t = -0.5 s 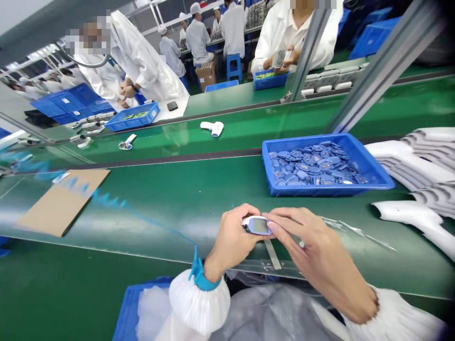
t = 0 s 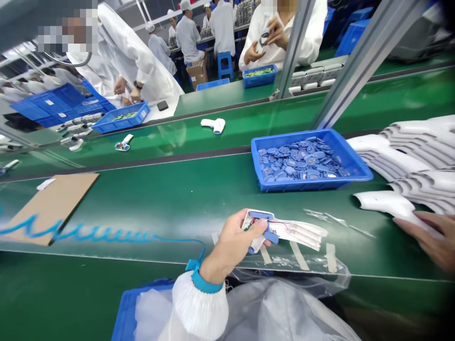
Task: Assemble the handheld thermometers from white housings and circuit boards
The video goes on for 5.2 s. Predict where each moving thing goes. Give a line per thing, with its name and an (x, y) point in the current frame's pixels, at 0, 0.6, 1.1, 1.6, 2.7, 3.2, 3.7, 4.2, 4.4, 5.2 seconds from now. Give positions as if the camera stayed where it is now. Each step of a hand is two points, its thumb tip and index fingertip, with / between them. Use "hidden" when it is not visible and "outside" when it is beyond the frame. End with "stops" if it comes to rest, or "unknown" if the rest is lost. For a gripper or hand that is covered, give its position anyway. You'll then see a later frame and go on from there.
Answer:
thermometer body with circuit board: (279, 231) (268, 224) (275, 226) (280, 230) (235, 213) (255, 221) (263, 208) (266, 230) (258, 224) (247, 225)
white housing shell: (340, 222) (291, 231) (272, 229) (278, 234) hidden hidden hidden hidden hidden hidden
small blue oval cover: hidden hidden hidden hidden (263, 156) (264, 191) hidden hidden hidden hidden
left hand: (270, 220)/(267, 223) (262, 209)/(274, 216) (290, 239)/(281, 222) (292, 241)/(294, 233) (240, 200)/(242, 205) (262, 200)/(265, 205) (270, 211)/(267, 208) (253, 204)/(246, 224) (239, 206)/(243, 218) (239, 183)/(238, 201)

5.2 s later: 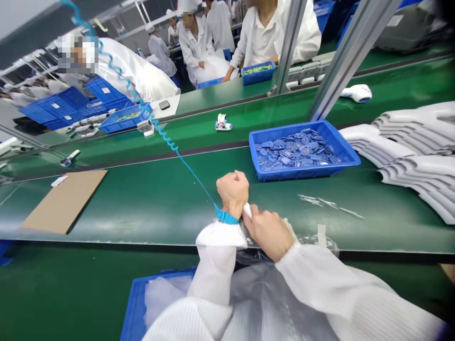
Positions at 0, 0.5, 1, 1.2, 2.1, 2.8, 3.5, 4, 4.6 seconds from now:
thermometer body with circuit board: (246, 208) (260, 210) (257, 201) (255, 192) (261, 110) stops
thermometer body with circuit board: (223, 123) (223, 123) (223, 123) (223, 123) (252, 107) (263, 196) (268, 191) stops
white housing shell: hidden hidden hidden hidden hidden hidden outside (312, 202) (268, 206)
left hand: (239, 174)/(238, 189) (272, 218)/(258, 203) (259, 194)/(248, 202) (254, 187)/(242, 197) (225, 159)/(221, 160) (278, 216)/(275, 211) (261, 196)/(257, 199) (262, 188)/(275, 198) (284, 214)/(276, 198)
right hand: (249, 214)/(254, 217) (271, 223)/(263, 214) (261, 223)/(259, 221) (257, 216)/(257, 222) (250, 118)/(257, 116) (276, 205)/(276, 211) (443, 185)/outside (325, 214)/(321, 198) (271, 191)/(274, 196)

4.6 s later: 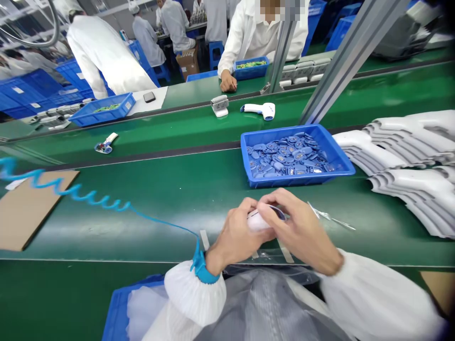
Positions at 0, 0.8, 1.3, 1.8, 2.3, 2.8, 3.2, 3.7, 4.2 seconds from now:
thermometer body with circuit board: (262, 220) (267, 235) (262, 229) (230, 207) (237, 197) (244, 206) (247, 206) (247, 217) (241, 222)
white housing shell: (259, 222) (268, 231) (264, 227) hidden hidden hidden hidden hidden hidden
left hand: (276, 231)/(267, 211) (273, 234)/(269, 221) (273, 232)/(259, 221) (230, 214)/(227, 206) (247, 205)/(243, 200) (249, 200)/(252, 195) (254, 202)/(258, 193) (236, 197)/(232, 215) (221, 194)/(226, 211)
right hand: (262, 206)/(265, 210) (265, 195)/(280, 226) (259, 187)/(267, 211) (253, 162)/(251, 164) (255, 188)/(249, 182) (260, 193)/(254, 185) (262, 196)/(258, 188) (259, 224)/(254, 216) (249, 224)/(251, 240)

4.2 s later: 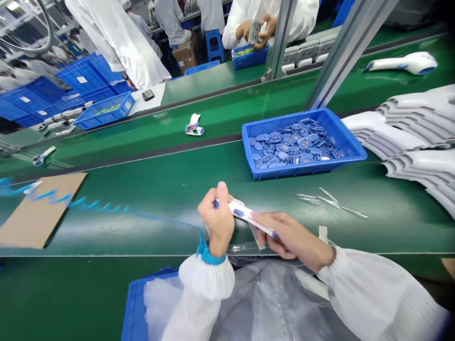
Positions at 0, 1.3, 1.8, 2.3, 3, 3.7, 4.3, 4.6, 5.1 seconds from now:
thermometer body with circuit board: (243, 214) (216, 201) (305, 69) stops
thermometer body with circuit board: (194, 126) (194, 126) (244, 113) (241, 89) (263, 217) (264, 202) (261, 197) (270, 201) (269, 207)
white housing shell: hidden hidden hidden hidden hidden hidden (451, 167) (382, 185) (272, 212)
left hand: (224, 187)/(229, 204) (220, 167)/(211, 186) (246, 109)/(232, 110) (248, 105)/(236, 100) (278, 228)/(271, 216) (251, 208)/(262, 203) (251, 198)/(246, 194) (262, 198)/(263, 196) (271, 209)/(268, 205)
right hand: (253, 216)/(256, 232) (269, 207)/(262, 197) unknown

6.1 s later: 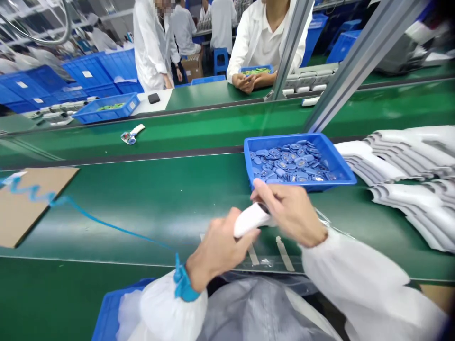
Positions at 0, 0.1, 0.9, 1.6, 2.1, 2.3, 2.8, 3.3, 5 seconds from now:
thermometer body with circuit board: (253, 218) (233, 213) (231, 196) (244, 198) (256, 222) (261, 228) (248, 224) (256, 236) (260, 112)
thermometer body with circuit board: (132, 134) (132, 134) (132, 134) (132, 134) (132, 134) (132, 134) (132, 134) (132, 134) (234, 112)
small blue oval cover: hidden hidden (267, 162) (259, 191) hidden hidden hidden hidden hidden
left hand: (255, 232)/(245, 228) (230, 224)/(226, 212) (241, 201)/(238, 200) (251, 204)/(251, 192) (239, 198)/(233, 218) (242, 201)/(235, 218) (231, 187)/(231, 210) (282, 252)/(268, 225) (232, 110)/(233, 112)
right hand: (258, 183)/(259, 204) (266, 162)/(264, 169) (263, 163)/(263, 164) (260, 197)/(249, 187) (257, 228)/(251, 221) (255, 229)/(250, 225) (242, 236)/(246, 241) (273, 243)/(257, 234) (334, 226)/(331, 216)

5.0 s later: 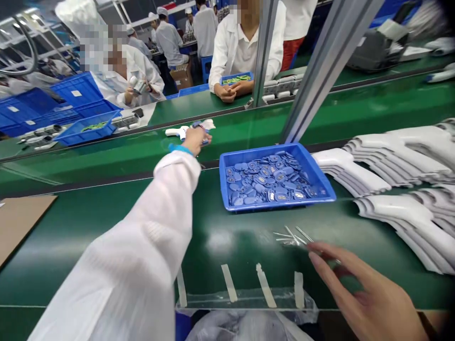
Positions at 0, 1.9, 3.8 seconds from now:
thermometer body with circuit board: (203, 131) (226, 299) hidden
white housing shell: (405, 212) (403, 223) hidden
left hand: (205, 127)/(205, 129) (239, 252)/(244, 249) (185, 277)/(176, 240)
right hand: (312, 256)/(311, 241) (396, 245)/(413, 231) unknown

